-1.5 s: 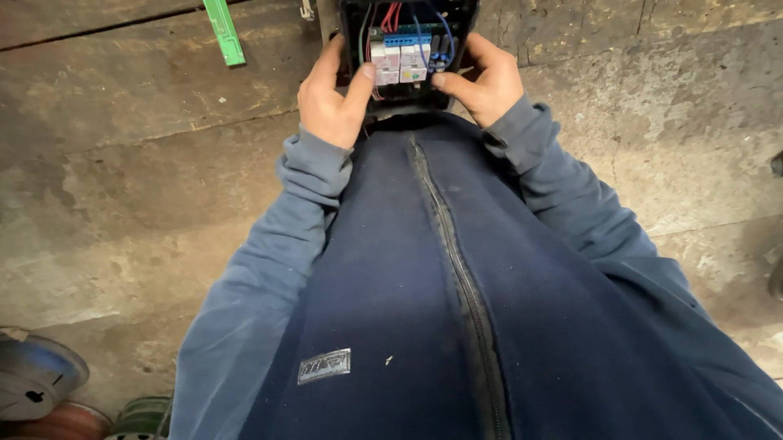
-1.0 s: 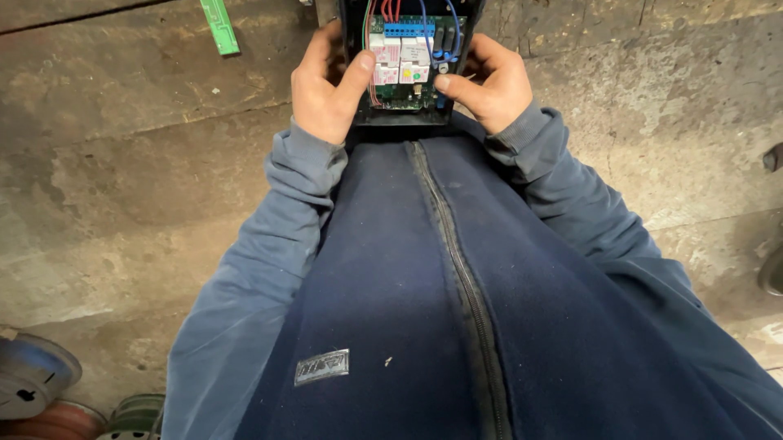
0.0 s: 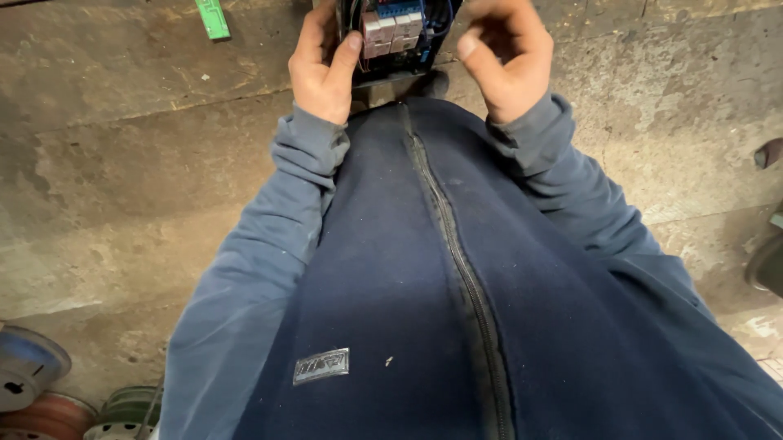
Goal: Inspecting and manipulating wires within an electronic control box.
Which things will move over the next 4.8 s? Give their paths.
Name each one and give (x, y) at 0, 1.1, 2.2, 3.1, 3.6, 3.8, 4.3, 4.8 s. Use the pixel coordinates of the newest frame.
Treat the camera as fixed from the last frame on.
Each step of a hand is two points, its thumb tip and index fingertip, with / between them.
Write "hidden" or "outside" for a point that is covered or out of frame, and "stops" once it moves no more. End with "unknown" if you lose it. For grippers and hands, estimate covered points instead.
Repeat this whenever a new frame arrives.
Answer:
black control box with circuit board: (396, 32) (380, 33) (379, 32) (381, 33) (382, 35) (381, 33) (375, 30) (385, 33)
right hand: (464, 40)/(473, 9) (394, 11)/(393, 9) (407, 7)/(407, 11) (405, 6)/outside (407, 8)/outside (407, 12)/outside (388, 8)/(381, 1) outside/(407, 1)

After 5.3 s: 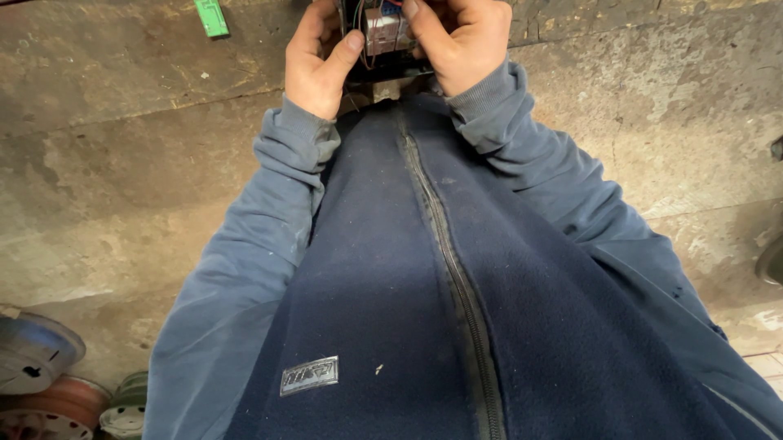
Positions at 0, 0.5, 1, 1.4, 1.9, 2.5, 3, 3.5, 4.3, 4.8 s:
black control box with circuit board: (385, 31) (387, 30) (390, 28) (386, 30) (391, 29) (394, 29) (390, 32) (398, 30) (397, 28) (406, 30)
left hand: (357, 37)/outside (357, 35)/outside (357, 34)/(347, 3) (355, 33)/(348, 1) (353, 34)/(347, 1) (348, 35)/outside (344, 42)/(333, 2) (345, 48)/(305, 3) (350, 16)/(316, 4) (355, 44)/(320, 16)
right hand: outside (416, 10)/outside (407, 39)/outside (381, 63)/outside (408, 50)/outside (378, 95)/(384, 14) (390, 88)/(387, 55) (467, 50)/(465, 34) (444, 69)/(458, 16) (464, 68)/(466, 37)

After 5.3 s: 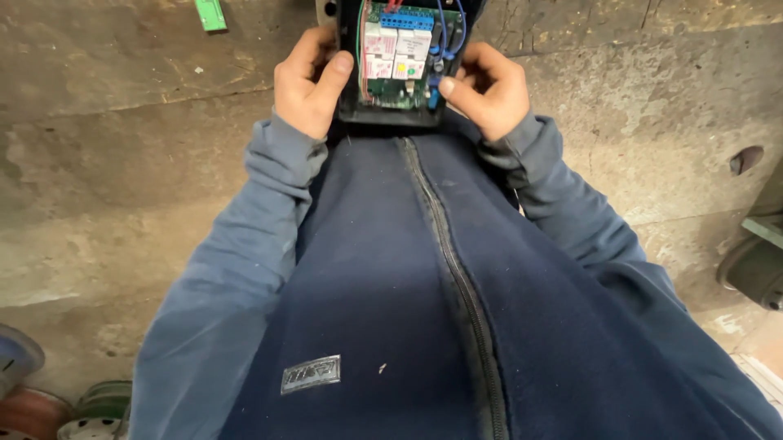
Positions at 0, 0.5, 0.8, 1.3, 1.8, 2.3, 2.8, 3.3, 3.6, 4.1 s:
black control box with circuit board: (399, 51) (403, 66) stops
pair of blue wires: (451, 24) (451, 24) (451, 24) (451, 24) (451, 24) (451, 24) (463, 32) (457, 35) (458, 35) (469, 35)
left hand: (348, 57)/(341, 30) (321, 50)/outside (318, 55)/(333, 5) (320, 59)/(328, 13) (343, 68)/(327, 8) (348, 67)/(330, 7) (336, 62)/(325, 11) (339, 65)/(326, 13) (339, 65)/(325, 13) (346, 59)/(335, 10)
right hand: (445, 86)/(449, 65) (493, 76)/(468, 66) (497, 74)/(474, 74) (489, 77)/(468, 80) (472, 55)/(449, 73) (465, 42)/(427, 43) (470, 40)/(490, 14) (450, 53)/(459, 45) (455, 56)/(461, 47) (463, 55)/(467, 49)

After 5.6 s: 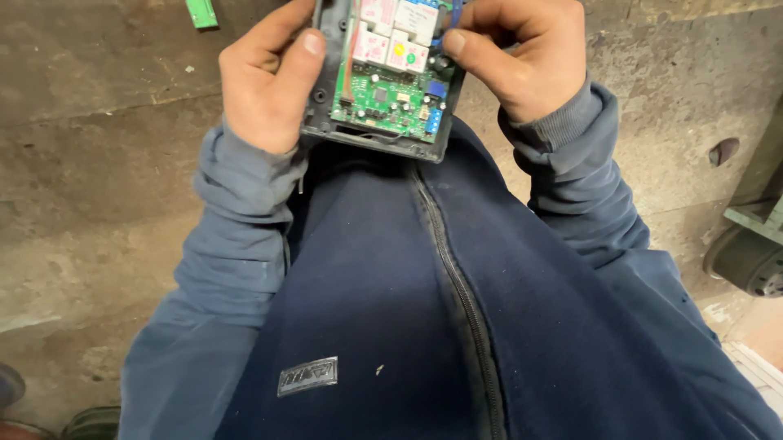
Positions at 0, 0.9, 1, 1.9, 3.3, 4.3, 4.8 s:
black control box with circuit board: (387, 61) (385, 64) (385, 65) (386, 62) (393, 21) outside (385, 8)
pair of blue wires: (455, 15) (450, 16) (450, 17) (441, 14) outside outside outside
left hand: (316, 42)/(321, 2) (314, 42)/outside (314, 44)/(316, 4) (312, 40)/outside (455, 40)/outside (418, 45)/(410, 29) (416, 51)/(410, 32)
right hand: (459, 40)/(460, 39) (447, 50)/(459, 52) (446, 50)/(462, 54) (439, 60)/(453, 57) (418, 126)/(423, 54) (411, 111)/(416, 57) (404, 114)/(417, 47)

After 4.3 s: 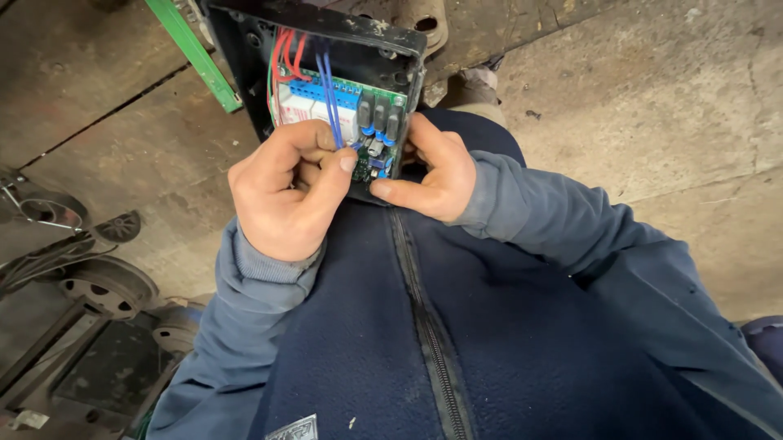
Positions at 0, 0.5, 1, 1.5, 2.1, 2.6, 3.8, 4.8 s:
pair of blue wires: (332, 100) (336, 102) (332, 105) (339, 102) (345, 104) (347, 100) (344, 89) (348, 79)
left hand: (344, 154)/(330, 145) (347, 157)/(333, 145) (346, 159)/(330, 149) (340, 152)/(325, 143) (346, 154)/(346, 139) (353, 154)/(344, 147) (347, 140)/(355, 130) (357, 126)/(352, 108)
right hand: (381, 189)/(377, 131) (381, 187)/(382, 115) (383, 193)/(381, 123) (382, 197)/(375, 127) (384, 195)/(377, 122) (382, 197)/(380, 133) (391, 186)/(373, 114) (393, 175)/(377, 101)

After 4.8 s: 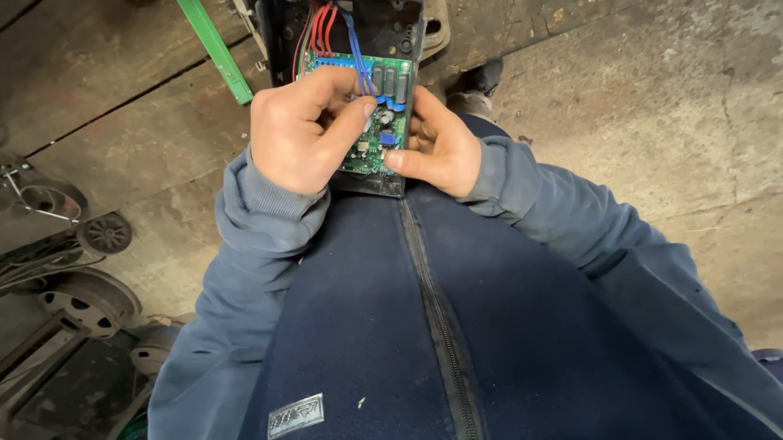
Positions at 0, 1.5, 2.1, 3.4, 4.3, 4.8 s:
pair of blue wires: (358, 59) (388, 55) (377, 63) (356, 64) (381, 63) (377, 64)
left hand: (364, 104)/(360, 87) (336, 108)/(352, 102) (382, 109)/(379, 88) (372, 107)/(372, 94) (392, 120)/(389, 95) (385, 108)/(382, 98)
right hand: (393, 159)/(381, 93) (409, 145)/(387, 82) stops

